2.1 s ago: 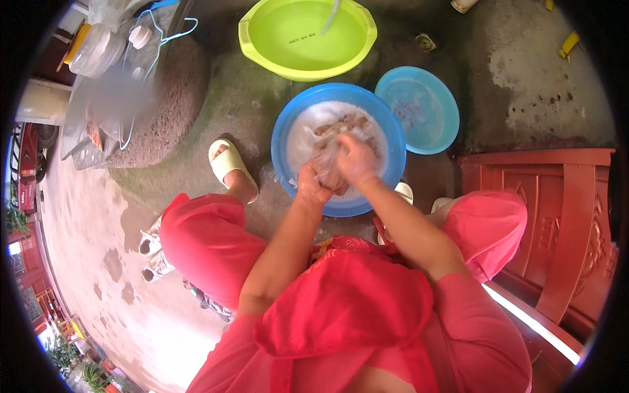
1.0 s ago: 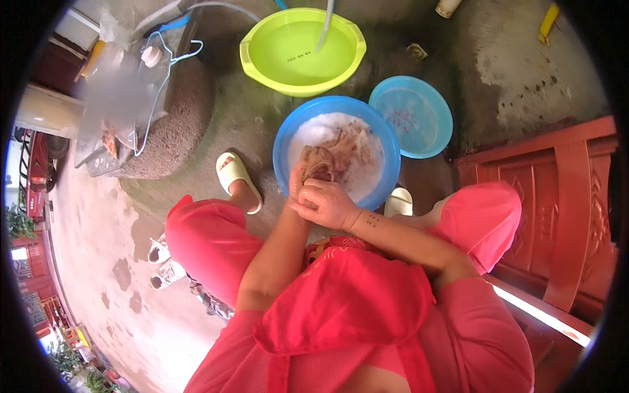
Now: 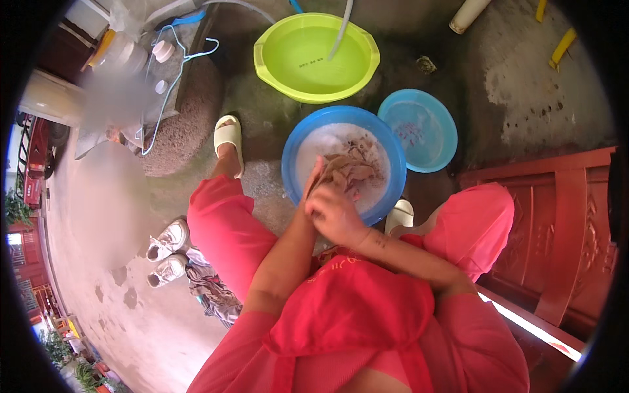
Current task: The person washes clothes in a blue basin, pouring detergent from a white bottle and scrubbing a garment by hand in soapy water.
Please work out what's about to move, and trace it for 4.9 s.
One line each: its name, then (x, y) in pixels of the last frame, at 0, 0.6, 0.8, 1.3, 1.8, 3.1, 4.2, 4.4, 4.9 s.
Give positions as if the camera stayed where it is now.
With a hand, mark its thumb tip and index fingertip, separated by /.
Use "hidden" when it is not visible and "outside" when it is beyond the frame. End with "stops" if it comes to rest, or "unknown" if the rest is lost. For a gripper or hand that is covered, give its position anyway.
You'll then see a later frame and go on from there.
brown garment: (342, 172) (338, 173) (348, 174) (342, 187) (349, 175) (347, 180) (351, 154) (356, 155) (349, 176)
left hand: (324, 165)/(348, 160) (332, 166)/(342, 158) (337, 166)/(337, 154) (333, 176)/(330, 157) (346, 175)/(358, 163) (336, 161)/(333, 157) (342, 183)/(340, 168) (339, 166)/(348, 160) (327, 162)/(349, 154)
right hand: (316, 206)/(315, 204) (347, 164)/(350, 159) (355, 170)/(356, 150) (353, 185)/(355, 173) (319, 209)/(325, 201) (347, 191)/(351, 166) (380, 166)/(364, 132) (369, 142)/(368, 116) (360, 191)/(346, 181)

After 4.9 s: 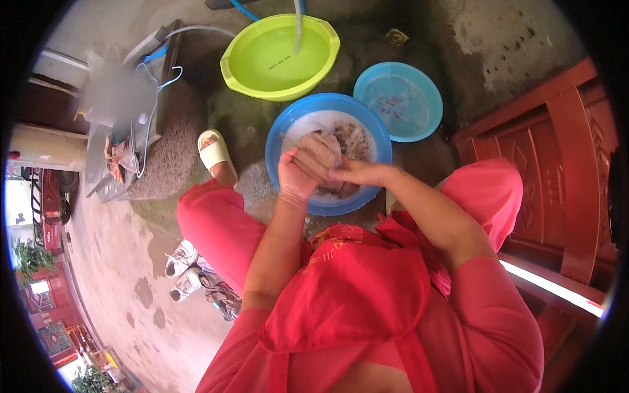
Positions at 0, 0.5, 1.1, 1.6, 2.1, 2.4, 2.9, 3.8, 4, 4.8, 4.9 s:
brown garment: (321, 157) (307, 152) (333, 160) (332, 165) (322, 164) (319, 162) (330, 131) (317, 156) (310, 147) (322, 144) (313, 144)
left hand: (295, 148)/(317, 136) (299, 150)/(304, 157) (318, 158)/(332, 152) (305, 157)/(318, 154) (317, 166)/(313, 165) (316, 166)/(317, 164) (308, 160)/(315, 164) (311, 163)/(321, 155) (307, 163)/(317, 156) (302, 150)/(320, 154) (301, 151)/(325, 153)
right hand: (333, 168)/(324, 163) (310, 124)/(308, 115) (332, 143)/(333, 149) (350, 146)/(357, 148) (340, 165)/(346, 157) (344, 180)/(349, 175) (326, 79)/(329, 78) (315, 158)/(319, 161) (306, 161)/(313, 162) (335, 125)/(341, 118) (320, 145)/(327, 135)

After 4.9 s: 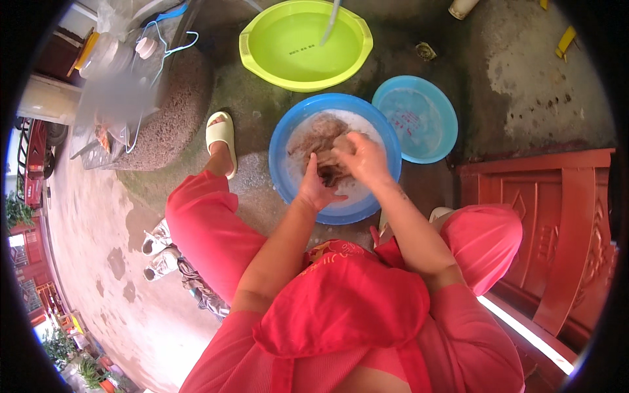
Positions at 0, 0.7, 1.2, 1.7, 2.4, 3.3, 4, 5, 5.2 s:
brown garment: (326, 149) (326, 153) (344, 157) (335, 154) (335, 160) (335, 162) (333, 157) (335, 169) (340, 156)
left hand: (312, 154)/(334, 159) (322, 165)/(334, 161) (324, 161)/(319, 148) (325, 155)/(328, 138) (309, 151)/(334, 155) (320, 154)/(339, 146) (298, 142)/(306, 135) (325, 160)/(344, 154) (315, 164)/(330, 153)
right hand: (336, 154)/(344, 144) (306, 177)/(315, 176) (379, 118)/(378, 117) (349, 159)/(348, 143) (345, 156)/(335, 139) (352, 156)/(350, 156) (355, 163)/(362, 165) (336, 155)/(339, 162) (316, 169)/(321, 173)

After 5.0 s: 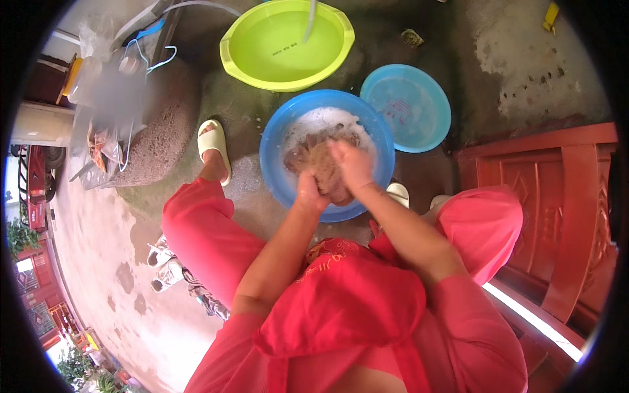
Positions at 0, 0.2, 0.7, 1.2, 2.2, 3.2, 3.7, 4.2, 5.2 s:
brown garment: (324, 165) (328, 151) (323, 158) (319, 153) (329, 164) (332, 146) (316, 169) (325, 176) (327, 159)
left hand: (314, 157)/(332, 150) (303, 162)/(318, 150) (319, 163)/(323, 150) (294, 147)/(294, 140) (316, 163)/(329, 158) (310, 152)/(335, 149) (308, 172)/(323, 169) (298, 147)/(311, 145) (325, 179)/(328, 175)
right hand: (323, 151)/(328, 158) (304, 167)/(310, 171) (327, 161)/(320, 155) (346, 130)/(351, 128) (336, 152)/(340, 154) (312, 166)/(321, 163) (314, 148)/(322, 147) (308, 173)/(308, 152) (300, 186)/(306, 185)

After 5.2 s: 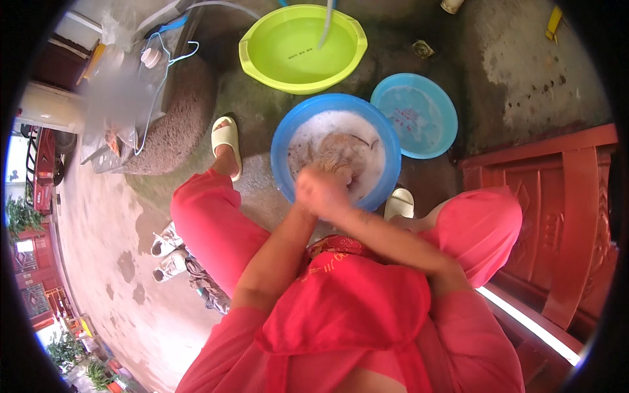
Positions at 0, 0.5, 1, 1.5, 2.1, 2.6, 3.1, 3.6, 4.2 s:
brown garment: (336, 159) (346, 177) (345, 160) (339, 177) (336, 172) (329, 162) (331, 169) (321, 168) (339, 183)
left hand: (333, 180)/(337, 177) (331, 163)/(344, 158) (332, 186)/(323, 179) (342, 195)/(349, 181) (326, 176)/(333, 166) (313, 147)/(328, 148) (323, 159)/(339, 153) (318, 167)/(335, 162) (334, 163)/(342, 161)
right hand: (309, 183)/(315, 183) (356, 151)/(362, 152) (363, 125)/(369, 132) (343, 152)/(340, 158) (356, 176)/(352, 170) (334, 147)/(335, 144) (333, 150)/(337, 149) (317, 172)/(323, 169) (348, 155)/(338, 158)

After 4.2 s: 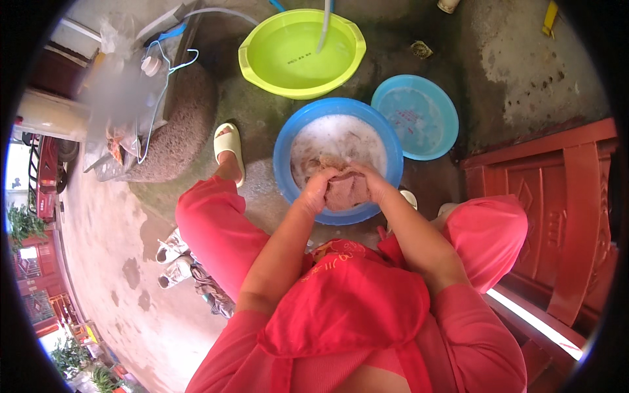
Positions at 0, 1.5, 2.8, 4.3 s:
brown garment: (342, 187) (354, 183) (331, 174) (337, 172)
left hand: (337, 167)/(345, 165) (342, 172)/(354, 160) (320, 171)/(330, 165) (328, 180)/(328, 175)
right hand: (350, 158)/(341, 161) (364, 149)/(337, 161) (336, 148)/(339, 150) (435, 75)/(431, 67)

